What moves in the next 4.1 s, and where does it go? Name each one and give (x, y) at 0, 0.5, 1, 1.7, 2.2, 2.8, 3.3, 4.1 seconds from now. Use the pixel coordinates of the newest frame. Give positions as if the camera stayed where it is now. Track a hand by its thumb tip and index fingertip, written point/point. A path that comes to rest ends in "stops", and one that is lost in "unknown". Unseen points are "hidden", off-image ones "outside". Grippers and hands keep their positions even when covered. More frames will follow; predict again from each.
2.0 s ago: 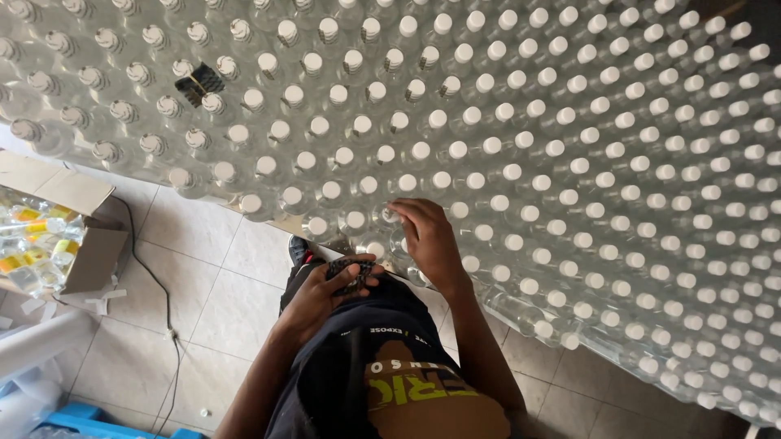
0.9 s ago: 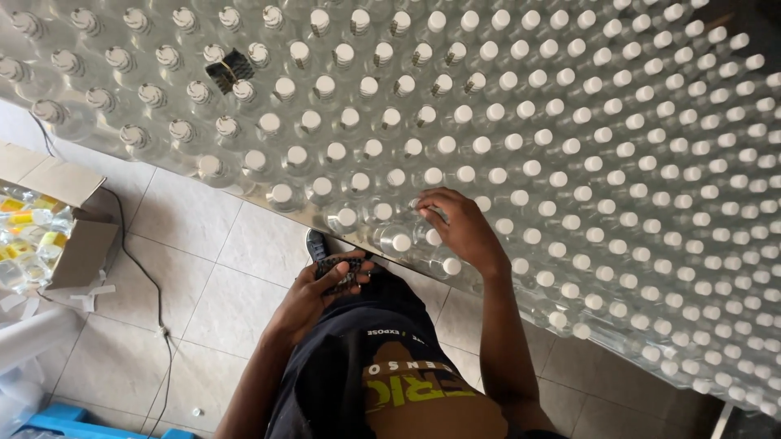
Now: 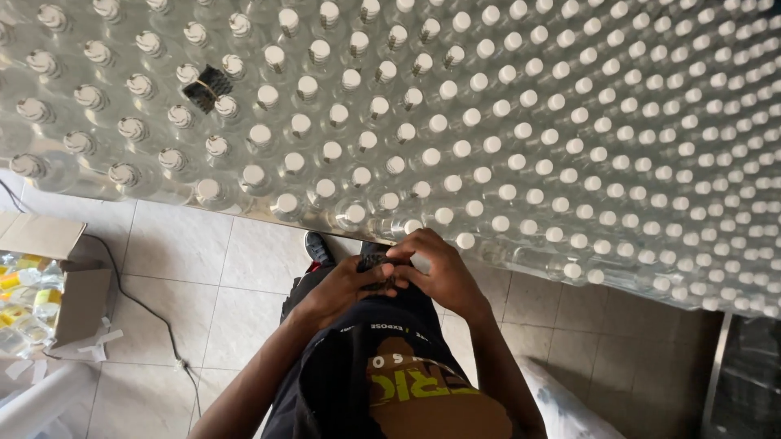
stack of black patterned seal sleeves: (373, 267) (388, 261) (371, 267) (398, 258) (391, 255) (381, 259) (427, 271) (408, 253)
left hand: (394, 266)/(405, 266) (400, 257)/(410, 253) (377, 260)/(387, 250) (411, 251)/(412, 232) (405, 248)/(402, 228) (388, 247)/(393, 233) (449, 269)/(449, 255) (417, 242)/(424, 238)
right hand: (390, 273)/(390, 254) (419, 244)/(415, 227) (422, 232)/(416, 220) (427, 237)/(424, 233) (420, 242)/(425, 238) (414, 241)/(417, 227) (450, 270)/(452, 251) (439, 142)/(433, 129)

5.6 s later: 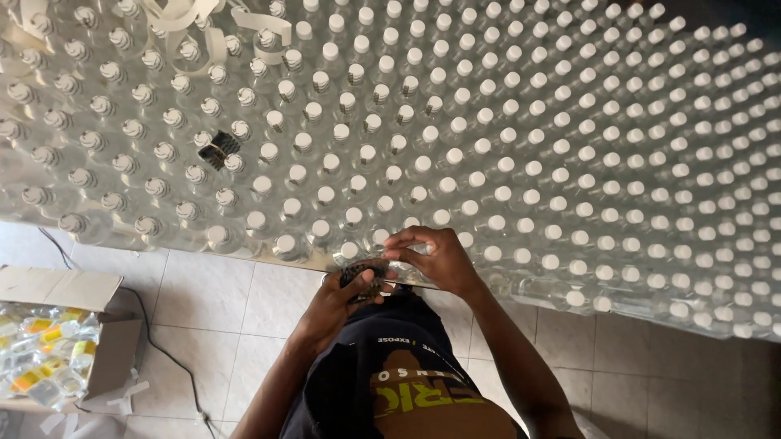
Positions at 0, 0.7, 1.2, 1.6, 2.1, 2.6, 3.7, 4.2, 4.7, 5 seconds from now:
stack of black patterned seal sleeves: (361, 278) (348, 268) (367, 260) (366, 261) (382, 248) (387, 253) (377, 254) stops
clear black-printed seal sleeve: (388, 254) (425, 153) (425, 155) (427, 161) hidden hidden hidden hidden hidden hidden
clear black-printed seal sleeve: hidden hidden hidden hidden hidden (410, 215) (428, 117) (428, 116) (426, 117) (434, 113)
left hand: (375, 268)/(385, 270) (351, 259)/(368, 252) (372, 251)/(386, 244) (370, 249)/(384, 243) (389, 238)/(405, 232) (396, 243)/(410, 238) (383, 242)/(396, 235) stops
right hand: (386, 257)/(385, 243) (425, 155)/(424, 147) (429, 153)/(426, 155) (425, 168)/(427, 167) (409, 219)/(404, 200) (413, 221)/(408, 203) (432, 117)/(425, 113) (434, 111)/(427, 108) (431, 114)/(425, 111) (440, 109)/(437, 106)

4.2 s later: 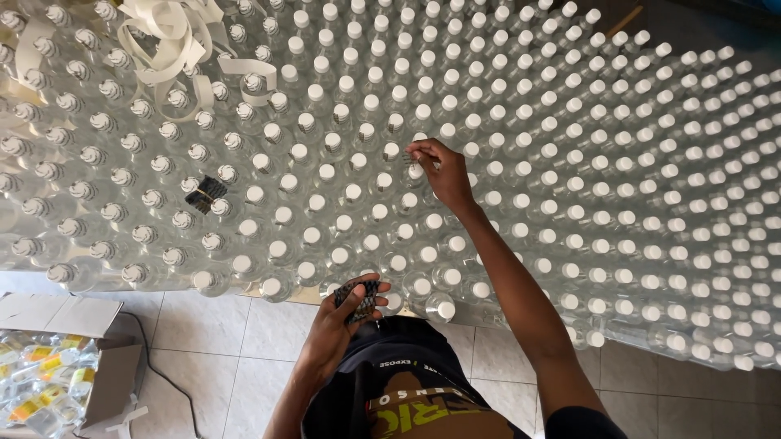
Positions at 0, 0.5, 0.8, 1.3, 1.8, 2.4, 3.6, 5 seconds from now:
stack of black patterned seal sleeves: (356, 300) (356, 301) (354, 300) (354, 301) (360, 297) (368, 292) (362, 298) (379, 291)
clear black-printed seal sleeve: (410, 157) (408, 158) (416, 154) (416, 167) (416, 174) hidden hidden hidden
left hand: (361, 288)/(376, 277) (361, 289)/(376, 278) (360, 288)/(375, 278) (359, 288)/(374, 277) (365, 285)/(381, 276) (373, 282)/(389, 280) (362, 287)/(379, 276) (379, 279)/(396, 267)
right hand: (416, 153)/(409, 150) (413, 155)/(407, 152) (422, 150)/(419, 147) (417, 165)/(414, 161) (418, 178)/(412, 162) (375, 283)/(367, 269) (454, 114)/(447, 107) (461, 118)/(453, 114)

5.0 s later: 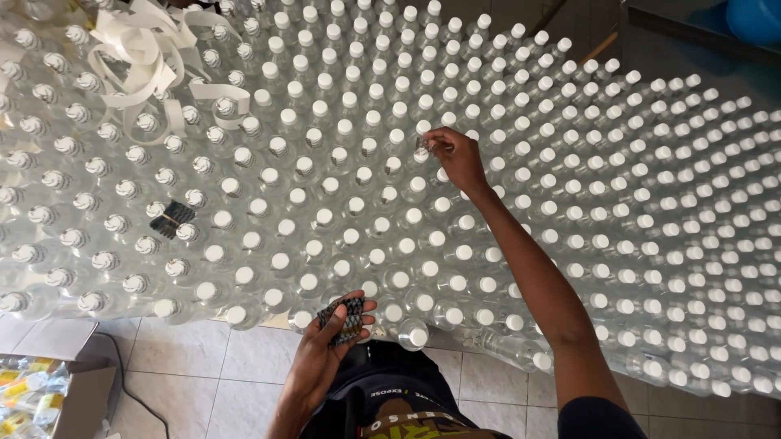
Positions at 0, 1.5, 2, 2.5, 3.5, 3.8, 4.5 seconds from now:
stack of black patterned seal sleeves: (343, 320) (393, 340) (442, 327) (489, 330) (409, 343) (386, 321) (379, 321)
clear black-printed seal sleeve: hidden hidden hidden hidden hidden (422, 238) (447, 170)
left hand: (342, 308)/(362, 294) (393, 332)/(406, 315) (446, 316)/(455, 302) (497, 319)/(503, 306) (418, 335)/(434, 327) (388, 311)/(404, 297) (380, 309)/(393, 295)
right hand: (430, 142)/(423, 138) (419, 165)/(412, 144) (692, 377)/(663, 362) (755, 419)/(742, 424) (436, 328)/(430, 308) (434, 244)/(423, 231) (447, 166)/(447, 163)

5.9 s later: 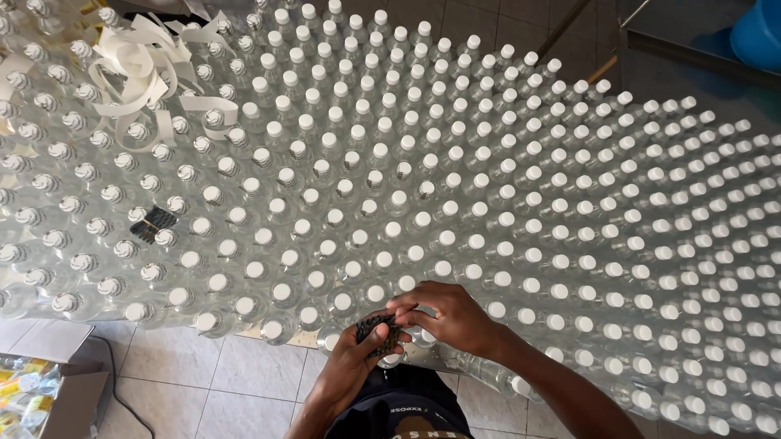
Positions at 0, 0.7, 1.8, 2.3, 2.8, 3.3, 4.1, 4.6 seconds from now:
stack of black patterned seal sleeves: (377, 334) (341, 337) (329, 347) (357, 373) (400, 421) outside (366, 397) (345, 380)
clear black-printed seal sleeve: (393, 312) (391, 190) hidden hidden hidden hidden hidden hidden
clear black-printed seal sleeve: hidden hidden hidden hidden (444, 397) outside (388, 395) (369, 371)
left hand: (385, 326)/(403, 317) (341, 325)/(360, 310) (328, 335)/(351, 318) (360, 360)/(376, 344) (408, 416)/(421, 390) outside/(448, 420) (379, 399)/(395, 382) (358, 377)/(380, 360)
right hand: (398, 321)/(388, 305) (402, 190)/(387, 182) (419, 388)/(406, 367) (408, 390)/(405, 354) (445, 406)/(451, 402) outside (386, 404)/(380, 385) (372, 376)/(373, 356)

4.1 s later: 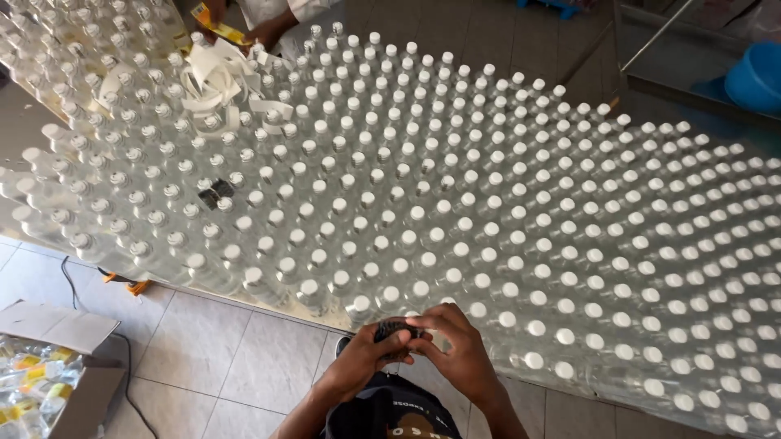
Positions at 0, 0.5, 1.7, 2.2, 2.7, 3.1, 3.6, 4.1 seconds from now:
stack of black patterned seal sleeves: (394, 334) (376, 319) (374, 288) (372, 287) (370, 296) (369, 295) (378, 291) (382, 296)
clear black-printed seal sleeve: (415, 330) (399, 311) (454, 237) (477, 212) (478, 155) (477, 169) (476, 174) (475, 175)
left hand: (407, 332)/(420, 326) (389, 312)/(407, 307) (380, 275)/(395, 271) (377, 279)/(391, 274) (375, 284)/(388, 278) (374, 283)/(386, 277) (384, 279)/(397, 275) (386, 281)/(400, 275)
right hand: (414, 337)/(409, 318) (401, 316)/(402, 297) (463, 238)/(453, 233) (480, 209)/(481, 197) (483, 152)/(482, 147) (478, 167)/(476, 162) (475, 180)/(473, 166) (472, 180)/(469, 169)

